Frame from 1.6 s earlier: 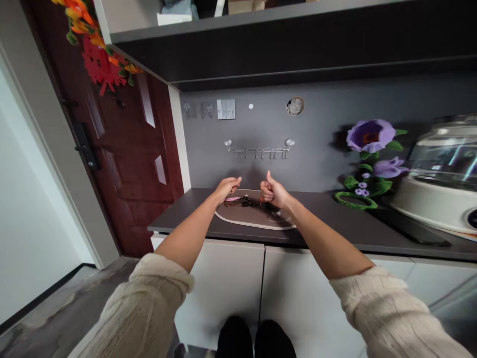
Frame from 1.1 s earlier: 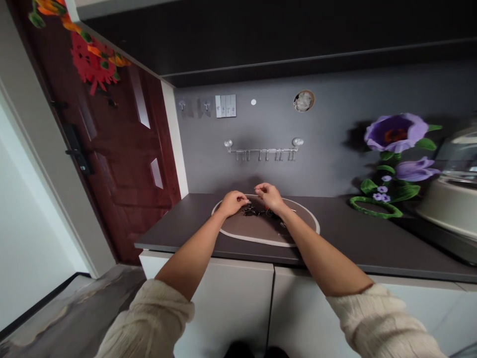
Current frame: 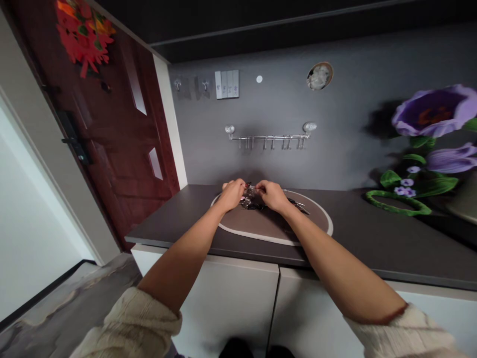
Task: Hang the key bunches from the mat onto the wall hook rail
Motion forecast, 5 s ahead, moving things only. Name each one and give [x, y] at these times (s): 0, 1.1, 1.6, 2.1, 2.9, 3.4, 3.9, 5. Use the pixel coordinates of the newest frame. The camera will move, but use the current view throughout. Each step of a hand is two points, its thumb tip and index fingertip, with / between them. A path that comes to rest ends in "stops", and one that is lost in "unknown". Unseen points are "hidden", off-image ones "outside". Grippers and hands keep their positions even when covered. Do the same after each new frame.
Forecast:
key bunch with brown fob: hidden [245, 190] [245, 195] [239, 164] stops
left hand: [244, 184]/[245, 188] [239, 179]/[243, 184] [237, 179]/[238, 182] [227, 175]/[229, 181] [228, 177]/[229, 182] [230, 178]/[231, 182] [244, 193]/[245, 194] [240, 191]/[239, 194]
right hand: [258, 190]/[254, 189] [255, 181]/[255, 182] [255, 175]/[255, 178] [246, 150]/[243, 150] [244, 148]/[242, 147] [246, 152]/[245, 151] [255, 169]/[256, 170] [256, 191]/[253, 191]

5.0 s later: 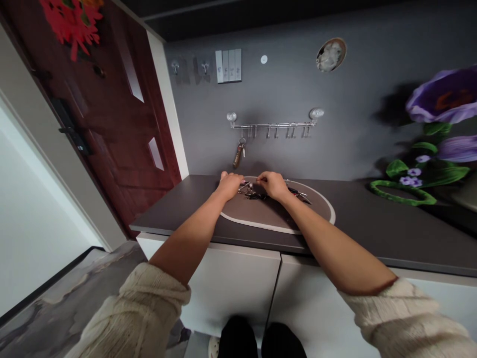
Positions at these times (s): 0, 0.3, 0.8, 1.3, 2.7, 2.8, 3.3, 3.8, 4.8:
key bunch with pink loop: [246, 185] [247, 180] [248, 175] [248, 172] [252, 153] [252, 152] [251, 152] [252, 153] [252, 156]
left hand: [242, 181]/[242, 184] [243, 176]/[243, 179] [242, 170]/[244, 172] [240, 167]/[243, 170] [238, 169]/[239, 173] [238, 169]/[239, 173] [238, 169]/[239, 173] [237, 168]/[238, 172] [243, 173]/[245, 174]
right hand: [259, 181]/[256, 181] [259, 179]/[256, 178] [257, 177]/[256, 174] [259, 170]/[257, 172] [257, 138]/[253, 140] [256, 136]/[253, 138] [254, 137]/[252, 139] [254, 141]/[252, 142] [268, 145]/[265, 147]

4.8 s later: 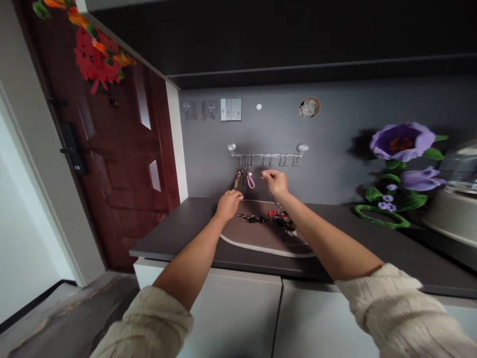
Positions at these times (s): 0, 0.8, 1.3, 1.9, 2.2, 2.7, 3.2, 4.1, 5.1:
small metal key bunch: [245, 217] [245, 217] [251, 217] [252, 208] [253, 207] [255, 206] [258, 191] [249, 171] [251, 176]
left hand: [242, 197]/[243, 198] [253, 215]/[253, 216] [251, 211]/[251, 213] [251, 202]/[251, 203] [252, 202]/[252, 203] [251, 202]/[252, 204] [248, 202]/[249, 206] [245, 199]/[246, 204] [246, 199]/[247, 202]
right hand: [263, 173]/[261, 174] [260, 209]/[255, 210] [259, 212]/[254, 212] [257, 206]/[254, 206] [256, 203]/[254, 204] [260, 201]/[258, 203] [262, 184]/[261, 187] [254, 163]/[251, 165] [258, 171]/[255, 173]

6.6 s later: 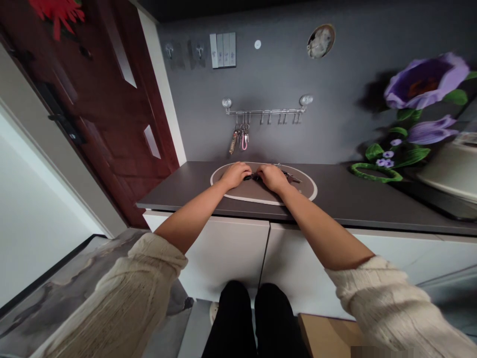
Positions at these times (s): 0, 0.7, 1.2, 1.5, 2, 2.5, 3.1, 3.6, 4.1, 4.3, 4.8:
key bunch with round black fob: [248, 178] [249, 170] [251, 169] [253, 168] [257, 163] [259, 136] [252, 129] [253, 130] stops
left hand: [251, 173]/[253, 175] [247, 163]/[248, 164] [252, 163]/[251, 164] [252, 164]/[252, 164] [248, 163]/[250, 164] [247, 162]/[249, 165] [246, 162]/[248, 165] [247, 163]/[249, 165] [249, 166]/[250, 168] [247, 166]/[249, 167] [253, 173]/[258, 171]
right hand: [260, 173]/[257, 174] [256, 167]/[254, 168] [255, 166]/[253, 167] [257, 163]/[255, 165] [261, 157]/[259, 161] [263, 132]/[260, 134] [257, 123]/[254, 125] [258, 127]/[254, 131] [265, 132]/[260, 134] [267, 139]/[263, 139] [269, 166]/[263, 164]

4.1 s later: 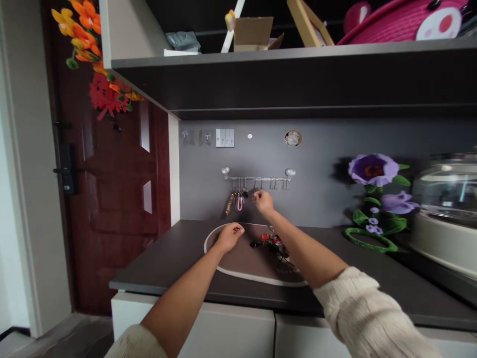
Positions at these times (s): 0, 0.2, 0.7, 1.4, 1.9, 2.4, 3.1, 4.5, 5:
black-headed key bunch: [254, 245] [254, 245] [254, 245] [252, 245] [250, 239] [251, 237] [254, 234] [254, 192] [255, 194]
left hand: [243, 230]/[245, 231] [241, 229]/[243, 230] [248, 238]/[253, 235] [249, 240]/[253, 241] [246, 233]/[248, 233] [248, 230]/[249, 230] [248, 230]/[251, 232] [248, 230]/[250, 236] [248, 231]/[250, 236]
right hand: [256, 195]/[252, 197] [259, 203]/[256, 202] [263, 231]/[258, 227] [262, 234]/[258, 233] [260, 235]/[255, 233] [254, 234]/[252, 233] [258, 230]/[256, 232] [258, 188]/[255, 189] [258, 191]/[256, 192]

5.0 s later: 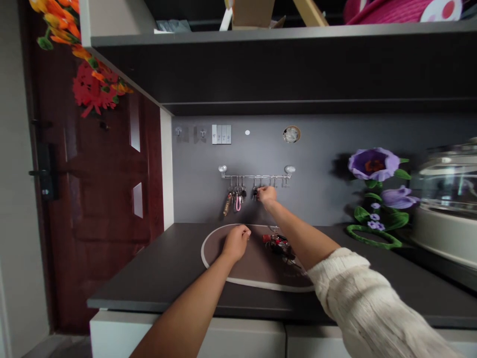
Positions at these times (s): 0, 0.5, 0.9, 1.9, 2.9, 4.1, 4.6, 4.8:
left hand: [249, 232]/[251, 238] [248, 231]/[250, 237] [248, 230]/[250, 230] [262, 234]/[264, 233] [262, 232]/[267, 232] [259, 229]/[262, 230] stops
right hand: [258, 189]/[255, 190] [261, 192]/[258, 193] [265, 202]/[264, 202] [282, 231]/[277, 229] [275, 239]/[271, 238] [275, 237]/[272, 236] [275, 239]/[274, 238] [280, 239]/[278, 240]

